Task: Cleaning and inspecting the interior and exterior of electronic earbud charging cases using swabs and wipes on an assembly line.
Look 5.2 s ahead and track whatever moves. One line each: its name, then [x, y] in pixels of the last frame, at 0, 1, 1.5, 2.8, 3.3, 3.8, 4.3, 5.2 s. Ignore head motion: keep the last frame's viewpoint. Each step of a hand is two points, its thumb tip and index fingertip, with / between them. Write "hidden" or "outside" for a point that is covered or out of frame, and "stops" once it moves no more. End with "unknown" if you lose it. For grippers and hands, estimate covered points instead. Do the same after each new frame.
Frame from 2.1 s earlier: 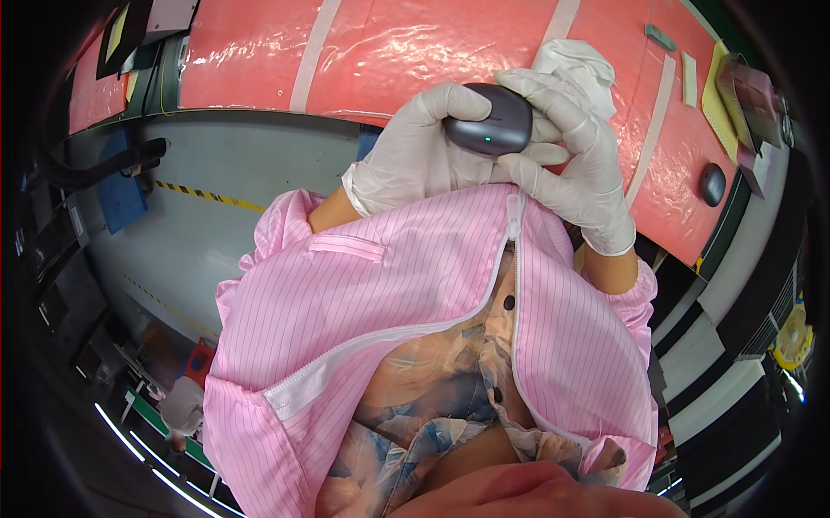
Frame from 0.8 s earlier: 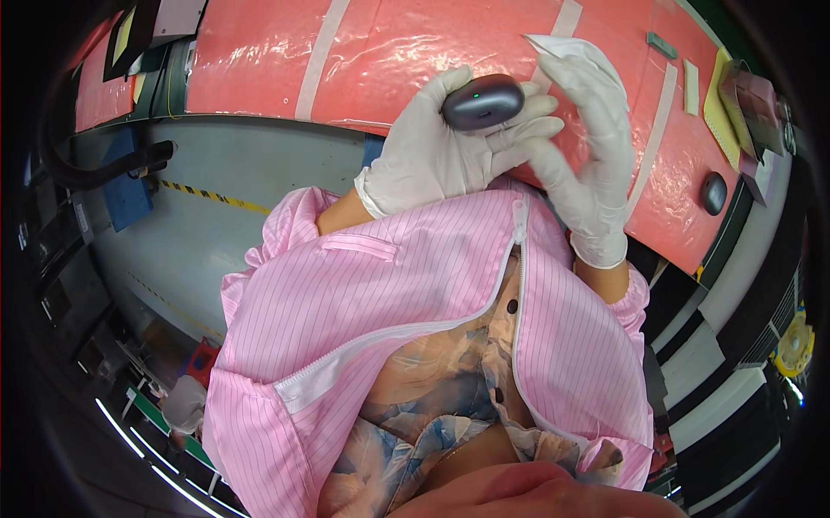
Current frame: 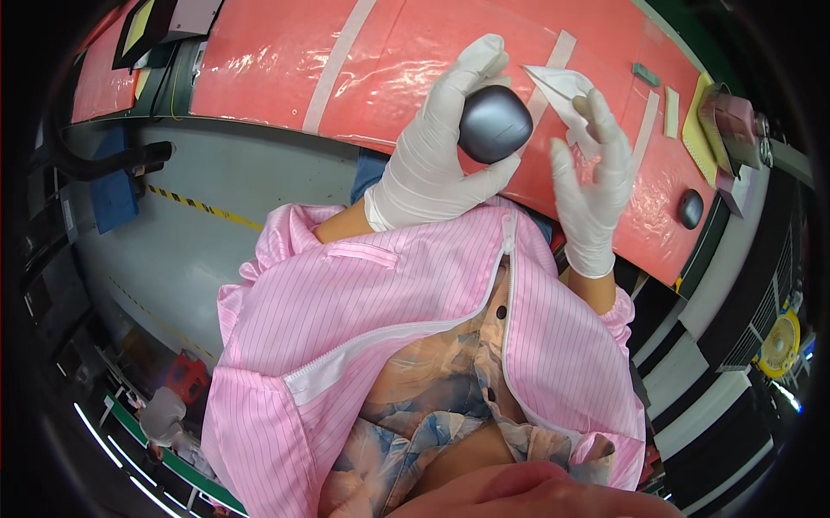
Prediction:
dark grey earbud charging case: [494, 124] [793, 241] hidden hidden hidden hidden hidden hidden
left hand: [510, 159]/[496, 48] [473, 112]/[469, 70] [559, 13]/outside [603, 5]/outside outside unknown
right hand: [556, 142]/[582, 94] [796, 244]/[797, 249] [793, 222]/[795, 225] [768, 213]/[779, 203] [629, 68]/[624, 58] [598, 64]/[591, 55] [617, 59]/[608, 51] [656, 105]/[646, 80]

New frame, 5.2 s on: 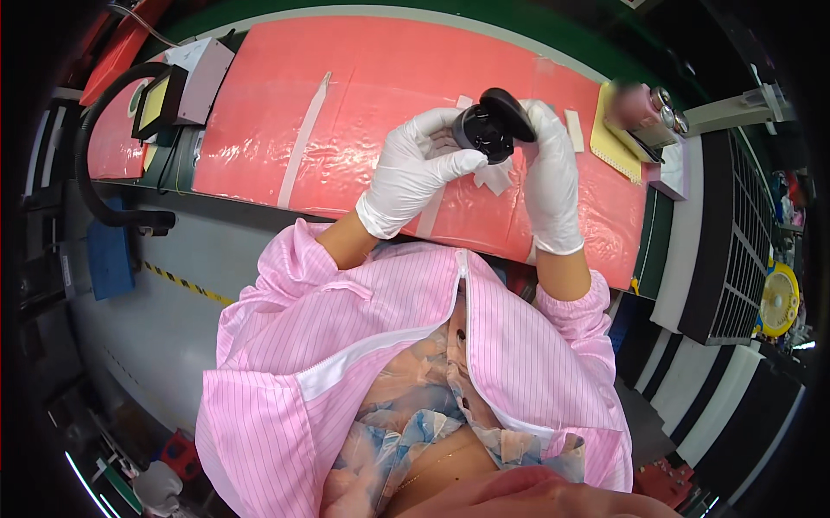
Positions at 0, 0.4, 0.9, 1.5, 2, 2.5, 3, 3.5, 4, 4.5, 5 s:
dark grey earbud charging case: [490, 127] [459, 166] [455, 182] [285, 247] [198, 229] [226, 231] [274, 218] [361, 159] [397, 146] [384, 175] [384, 180]
white cleaning wipe: [493, 174] [493, 174] [493, 174] [493, 174] [466, 153] [488, 151] [476, 139] [684, 106] [633, 92] [475, 153] [436, 191]
left hand: [480, 151]/[474, 117] [470, 198]/[472, 152] [463, 210]/[461, 175] [257, 237]/[317, 233] [185, 211]/[195, 213] [208, 219]/[228, 216] [259, 218]/[311, 195] [321, 126]/[386, 129] [376, 100]/[443, 122] [372, 131]/[435, 146] [368, 132]/[437, 152]
right hand: [514, 124]/[509, 109] [497, 148]/[485, 125] [503, 156]/[483, 131] [518, 138]/[521, 131] [502, 163]/[501, 141] [529, 161]/[529, 153] [480, 137]/[486, 118] [684, 113]/[682, 101] [632, 111]/[631, 87] [471, 176]/[456, 153] [453, 196]/[448, 182]

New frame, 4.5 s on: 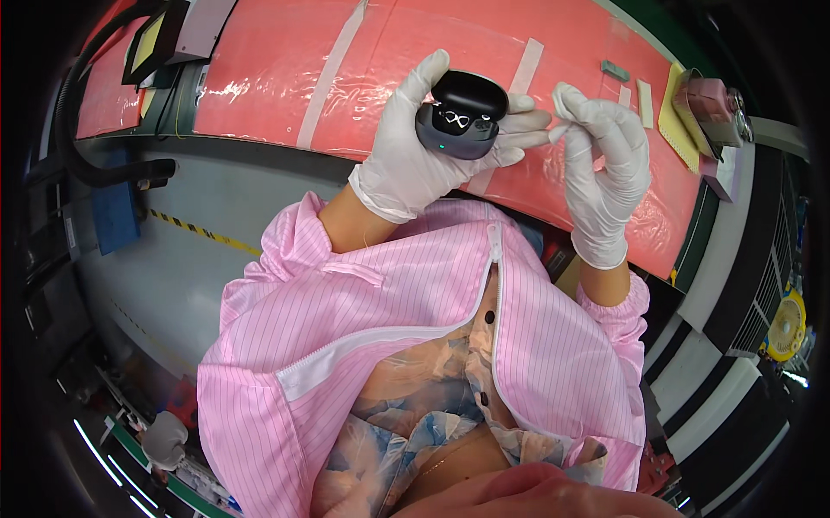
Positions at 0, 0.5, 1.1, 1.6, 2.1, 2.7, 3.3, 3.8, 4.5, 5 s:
dark grey earbud charging case: [462, 117] [459, 125] [447, 123] [448, 113] [473, 106] [472, 93] [472, 92] [468, 98] [461, 107] [312, 195]
white cleaning wipe: [567, 109] [516, 143] [498, 115] [459, 135] [460, 167] hidden hidden hidden hidden [506, 128]
left hand: [430, 60]/[511, 90] [427, 61]/[511, 97] [434, 86]/[496, 112] [411, 72]/[489, 93] [452, 68]/[488, 99] [453, 56]/[489, 95] [447, 50]/[492, 87] [452, 56]/[499, 100] [450, 61]/[506, 110] [283, 158]/[338, 156]
right hand: [549, 133]/[541, 103] [529, 155]/[531, 138] [527, 147]/[513, 132] [481, 153]/[455, 132] [507, 133]/[484, 113] [502, 107]/[486, 93] [503, 119]/[488, 104] [502, 115]/[489, 97] [502, 113]/[492, 94] [544, 97]/[530, 80]

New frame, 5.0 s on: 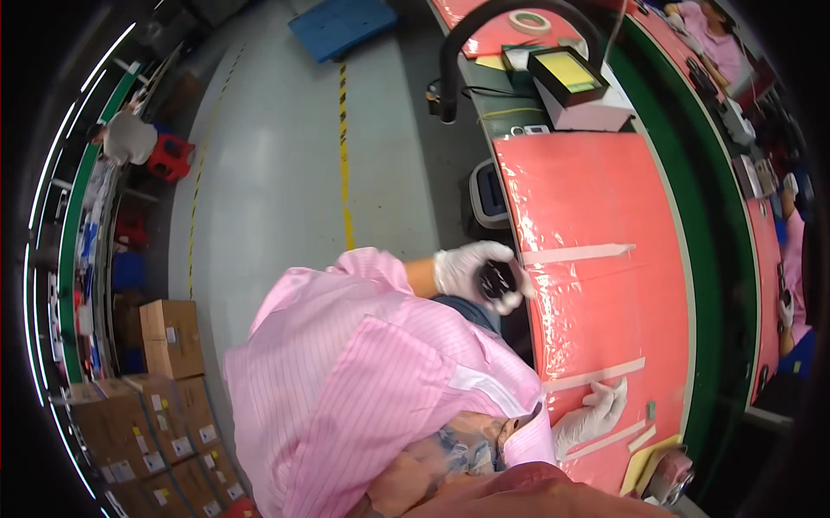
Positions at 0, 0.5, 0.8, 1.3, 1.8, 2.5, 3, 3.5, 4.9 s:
dark grey earbud charging case: [495, 280] [456, 150] [525, 245] [548, 309] [547, 326] [560, 337] [559, 333] [563, 330] [569, 325]
white cleaning wipe: [599, 392] [592, 376] [594, 343] [604, 365] [560, 351] [555, 353] [570, 343] [563, 339] [559, 338]
left hand: [517, 247]/[531, 290] [441, 130]/[471, 140] [524, 195]/[559, 244] [567, 265]/[581, 323] [565, 281]/[575, 333] [562, 331]/[583, 332] [569, 308]/[589, 327] [571, 307]/[590, 326] [580, 311]/[596, 320]
right hand: [612, 393]/[617, 379] [594, 386]/[603, 374] [588, 353]/[599, 337] [593, 368]/[609, 355] [561, 361]/[570, 352] [554, 369]/[562, 356] [552, 359]/[576, 343] [559, 359]/[568, 343] [557, 356]/[564, 350]

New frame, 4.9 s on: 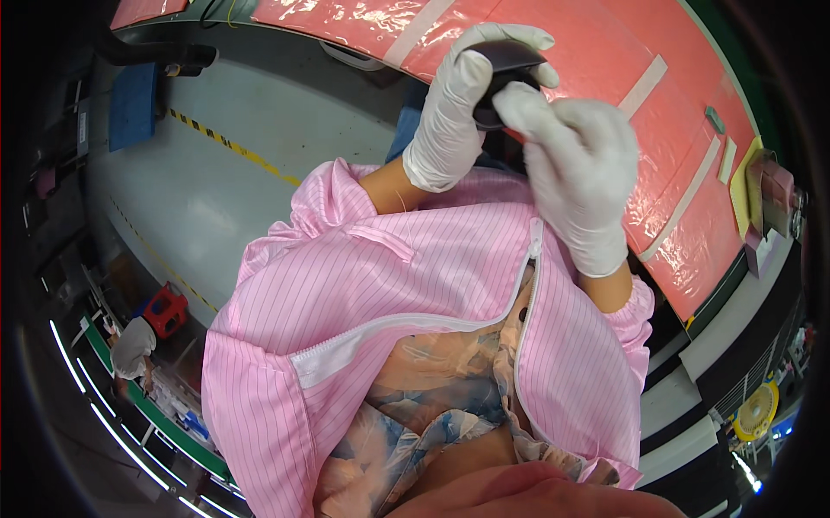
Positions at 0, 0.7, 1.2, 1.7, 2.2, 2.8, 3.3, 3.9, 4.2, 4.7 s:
dark grey earbud charging case: [502, 79] [505, 61] [518, 68] [458, 59] [320, 94] [297, 60] [450, 46] [526, 114] [524, 114] [525, 90]
white cleaning wipe: [517, 105] [497, 93] [526, 110] [449, 94] [595, 74] [490, 62] [574, 75] [627, 130] [616, 122] [624, 119]
left hand: [482, 47]/[539, 40] [510, 72]/[523, 32] [474, 30]/[526, 27] [380, 30]/[468, 35] [282, 72]/[331, 67] [221, 86]/[306, 10] outside [449, 59]/[584, 86] [445, 71]/[585, 89] [477, 25]/[564, 59]
right hand: [540, 127]/[537, 114] [514, 127]/[511, 111] [536, 130]/[511, 103] [492, 123]/[454, 96] [600, 88]/[587, 61] [503, 78]/[485, 51] [576, 78]/[561, 49] [640, 128]/[638, 108] [622, 124]/[623, 99] [626, 117]/[625, 99]

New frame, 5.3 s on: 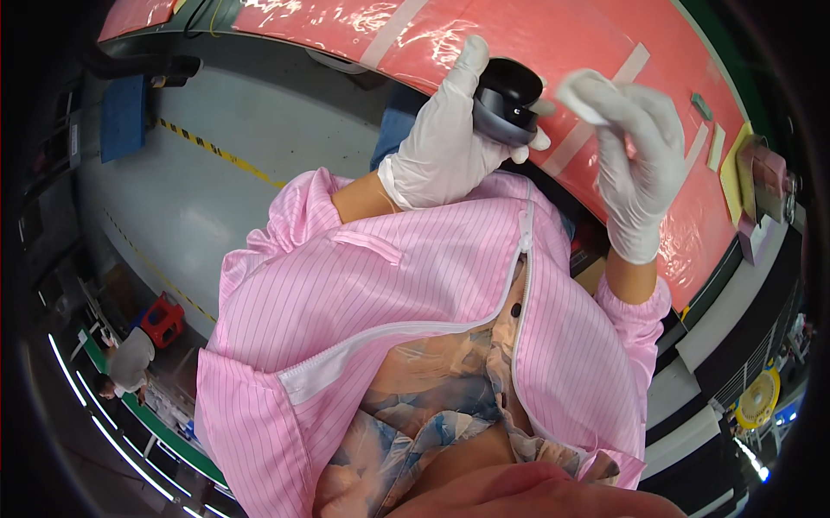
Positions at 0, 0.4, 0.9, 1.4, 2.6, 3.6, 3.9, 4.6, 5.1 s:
dark grey earbud charging case: [506, 102] [516, 107] [505, 109] [498, 122] [494, 68] [510, 97] [505, 100] [526, 115] [537, 109]
white cleaning wipe: [582, 97] [542, 78] [612, 115] [605, 108] [487, 114] [527, 123] [535, 119] [647, 155] [647, 155]
left hand: [459, 38]/[533, 81] [478, 44]/[542, 89] [467, 45]/[541, 96] [454, 57]/[564, 104] [417, 23]/[510, 28] [469, 33]/[535, 70] [466, 35]/[537, 79] [509, 48]/[560, 103] [513, 49]/[565, 104]
right hand: [578, 114]/[571, 86] [568, 99]/[553, 76] [620, 134]/[620, 112] [605, 123]/[604, 104] [506, 140]/[489, 117] [543, 133]/[535, 119] [542, 144]/[529, 124] [720, 161]/[730, 149] [612, 126]/[613, 108]

